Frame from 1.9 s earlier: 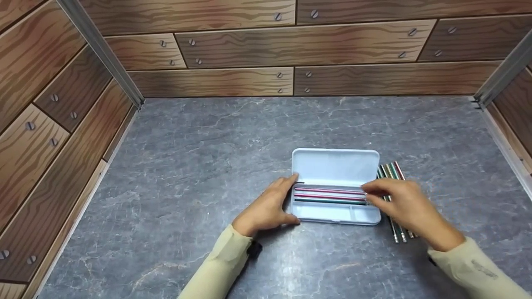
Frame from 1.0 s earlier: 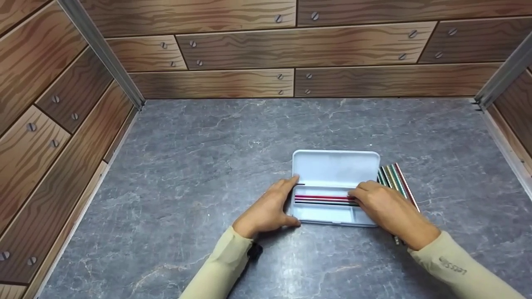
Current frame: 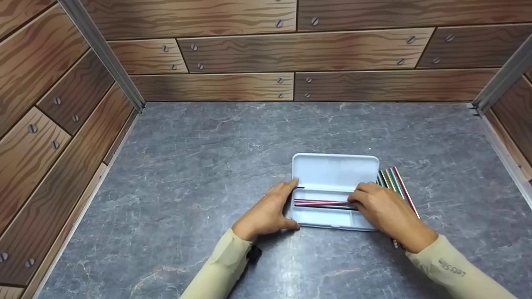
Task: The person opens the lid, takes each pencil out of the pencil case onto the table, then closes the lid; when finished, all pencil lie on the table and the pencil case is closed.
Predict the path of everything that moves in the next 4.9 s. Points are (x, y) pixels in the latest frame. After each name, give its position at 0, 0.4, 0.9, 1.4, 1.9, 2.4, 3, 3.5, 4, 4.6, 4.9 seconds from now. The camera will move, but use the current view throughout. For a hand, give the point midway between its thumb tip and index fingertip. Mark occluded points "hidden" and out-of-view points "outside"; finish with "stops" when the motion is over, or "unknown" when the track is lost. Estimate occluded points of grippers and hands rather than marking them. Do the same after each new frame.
red striped pencil: (331, 203) (329, 199) (348, 188) (387, 176) (422, 188) (419, 199) stops
red striped pencil: (327, 203) (327, 203) (327, 203) (327, 203) (327, 203) (327, 203) (327, 203) (327, 203) (332, 201) (331, 202) (335, 193)
right hand: (355, 204) (354, 203) (372, 201) (404, 196) (431, 203) (427, 213) (425, 210) (379, 191) (358, 203) (357, 205) (365, 202)

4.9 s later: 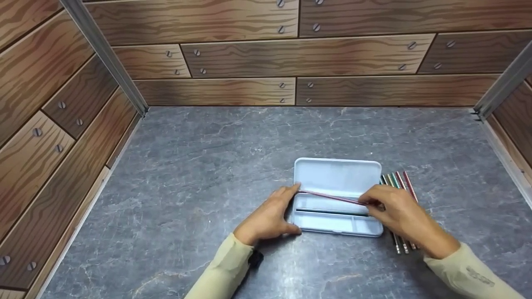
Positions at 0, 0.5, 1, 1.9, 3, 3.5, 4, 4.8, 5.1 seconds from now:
red striped pencil: (337, 198) (387, 182) (428, 194) (426, 206) (421, 203) stops
teal striped pencil: (334, 213) (334, 213) (334, 213) (334, 213) (336, 212) (335, 211) (335, 207) (379, 183) (408, 182)
right hand: (367, 207) (412, 201) (442, 214) (435, 220) (361, 215) (359, 213) (359, 211) (398, 198) (425, 201)

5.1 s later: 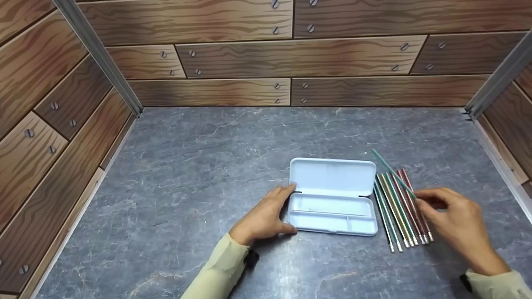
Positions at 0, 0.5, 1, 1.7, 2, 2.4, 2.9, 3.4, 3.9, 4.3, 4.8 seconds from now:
teal striped pencil: (400, 180) (425, 193) (425, 203) (415, 197) stops
black striped pencil: hidden hidden hidden hidden hidden (329, 213) (329, 213) (331, 211) (350, 188) (389, 184) (440, 200)
right hand: (418, 200) (441, 210) (437, 218) (389, 196) (358, 209) (352, 216) (351, 218) (351, 216) (368, 202) (403, 199) (450, 211)

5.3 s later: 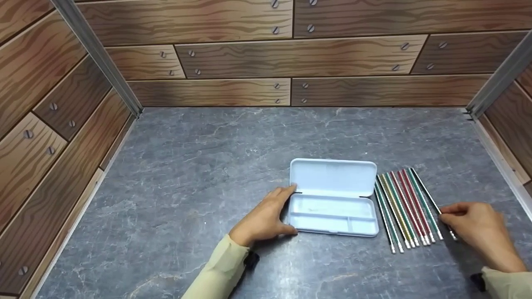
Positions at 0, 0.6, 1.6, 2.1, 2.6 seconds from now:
light blue pencil case: (333, 197) (333, 197) (333, 201) (336, 211) (335, 212)
black striped pencil: (434, 203) (432, 203) (429, 197) (426, 190) (426, 190)
right hand: (443, 214) (439, 206) (377, 166) (382, 198) (373, 220)

